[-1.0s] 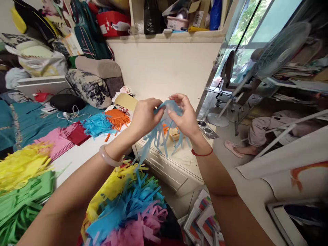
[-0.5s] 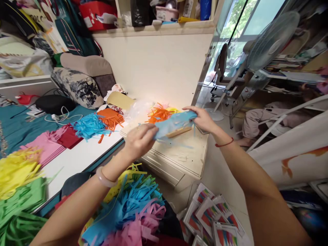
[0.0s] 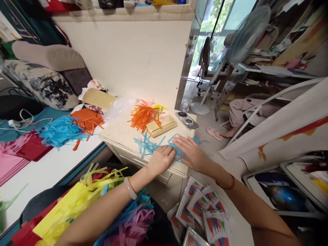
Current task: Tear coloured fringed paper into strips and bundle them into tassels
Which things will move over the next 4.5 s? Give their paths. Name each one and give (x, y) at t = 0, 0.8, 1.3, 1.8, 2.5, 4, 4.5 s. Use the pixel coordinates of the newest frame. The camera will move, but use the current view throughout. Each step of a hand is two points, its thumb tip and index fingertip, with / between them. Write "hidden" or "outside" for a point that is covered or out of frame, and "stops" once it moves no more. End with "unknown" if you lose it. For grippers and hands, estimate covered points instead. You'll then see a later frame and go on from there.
blue fringed paper sheet: (173, 148) (162, 149) (161, 149) (161, 150) (159, 150) (159, 147) (159, 145)
left hand: (173, 155)/(172, 156) (168, 165)/(169, 153) (163, 165)/(165, 156) (153, 154)/(151, 162) (150, 151)/(148, 149) (147, 147)/(145, 150) (154, 148)/(155, 148)
right hand: (182, 157)/(174, 143) (176, 160)/(167, 152) (175, 165)/(166, 154) (169, 146)/(174, 151) (167, 144)/(170, 146) (168, 143)/(172, 144) (160, 151)/(159, 147)

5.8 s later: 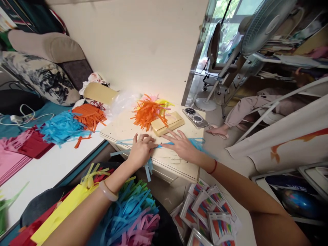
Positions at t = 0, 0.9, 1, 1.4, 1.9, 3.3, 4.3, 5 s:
blue fringed paper sheet: (163, 145) (163, 145) (164, 145) (162, 145) (162, 145) (143, 171) (64, 180) (34, 199)
left hand: (152, 147)/(158, 146) (155, 147)/(156, 151) (155, 147)/(156, 151) (153, 148)/(154, 149) (150, 146)/(148, 148) (138, 146)/(142, 144) (76, 143)/(90, 150) (72, 154)/(89, 160)
right hand: (174, 146)/(162, 146) (172, 145)/(172, 146) (170, 146)/(170, 144) (171, 144)/(171, 145) (175, 142)/(176, 144) (139, 163)/(137, 167) (102, 105)/(105, 102) (96, 100)/(104, 108)

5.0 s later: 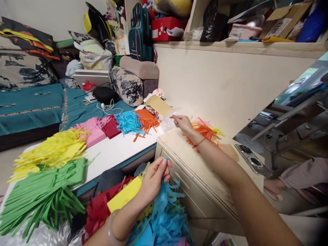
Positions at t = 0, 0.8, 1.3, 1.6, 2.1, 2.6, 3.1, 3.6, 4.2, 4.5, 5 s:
blue fringed paper sheet: (164, 188) (172, 188) (172, 186) (174, 184) (166, 193) (204, 108) (203, 123) stops
blue fringed paper sheet: hidden hidden hidden hidden hidden hidden hidden hidden (145, 238) outside (142, 243)
left hand: (169, 159)/(172, 168) (187, 197)/(186, 208) (184, 197)/(185, 203) (187, 198)/(188, 199) (190, 171)/(184, 171) (133, 212)/(133, 212) outside outside/(123, 230) outside/(121, 241) outside outside
right hand: (170, 116)/(169, 122) (194, 193)/(191, 190) (192, 196)/(191, 193) (192, 196)/(192, 192) (201, 170)/(197, 172) (220, 115)/(226, 116) (150, 234)/(152, 232) (156, 208)/(157, 207) outside/(121, 242) (143, 244)/(133, 238) (159, 220)/(149, 218)

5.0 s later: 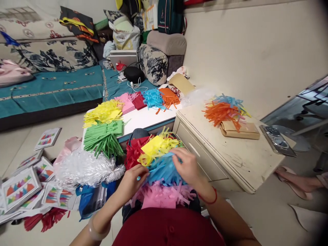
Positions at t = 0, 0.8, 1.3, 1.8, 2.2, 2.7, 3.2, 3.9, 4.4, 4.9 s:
blue fringed paper sheet: (163, 166) (253, 112) (207, 119) (214, 130) (247, 160) (240, 160) (239, 156) (234, 157) (230, 154) (228, 154)
left hand: (147, 172)/(148, 173) (250, 111)/(249, 113) (192, 119)/(194, 119) (190, 134)/(197, 131) (230, 166)/(231, 168) (231, 166)/(232, 167) (232, 169)/(233, 167) (223, 164)/(227, 162) (222, 150)/(217, 152) (221, 149)/(221, 145)
right hand: (176, 154)/(169, 152) (246, 112)/(265, 90) (218, 111)/(211, 109) unknown

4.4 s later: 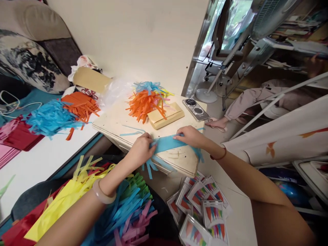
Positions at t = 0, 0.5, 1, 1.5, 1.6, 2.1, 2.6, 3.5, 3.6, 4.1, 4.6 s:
blue fringed paper sheet: (166, 143) (165, 144) (169, 142) (159, 144) (162, 143) (168, 141) (166, 141) (166, 139) stops
left hand: (157, 145)/(155, 149) (155, 144)/(155, 139) (163, 152)/(165, 148) (131, 155)/(134, 156) (148, 155)/(151, 152) (157, 149)/(159, 149) (157, 147)/(158, 147) (155, 143)/(160, 141) (156, 144)/(160, 142) (160, 140)/(158, 142) (153, 137)/(151, 140)
right hand: (173, 137)/(178, 140) (173, 138)/(178, 140) (176, 140)/(174, 134) (171, 146)/(166, 143) (171, 146)/(166, 143) (188, 140)/(182, 138) (173, 143)/(171, 144) (171, 136)/(169, 131) (165, 144)/(160, 136) (171, 142)/(168, 138) (179, 134)/(180, 137)

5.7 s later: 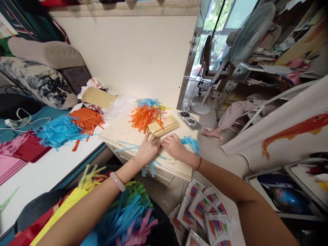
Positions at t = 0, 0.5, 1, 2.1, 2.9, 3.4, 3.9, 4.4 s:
blue fringed paper sheet: (161, 145) (163, 148) (163, 148) (146, 163) (128, 165) (112, 154) (58, 158) (64, 169)
left hand: (158, 146)/(158, 148) (153, 148)/(152, 149) (152, 147)/(155, 147) (135, 146)/(142, 143) (120, 145)/(122, 143) (86, 136)/(97, 137) (40, 130)/(51, 137) (56, 135)/(69, 143)
right hand: (162, 147)/(163, 147) (173, 146)/(175, 149) (172, 147)/(168, 145) (139, 159)/(140, 163) (118, 160)/(121, 161) (105, 156)/(105, 154) (109, 111)/(113, 110) (107, 105)/(109, 105)

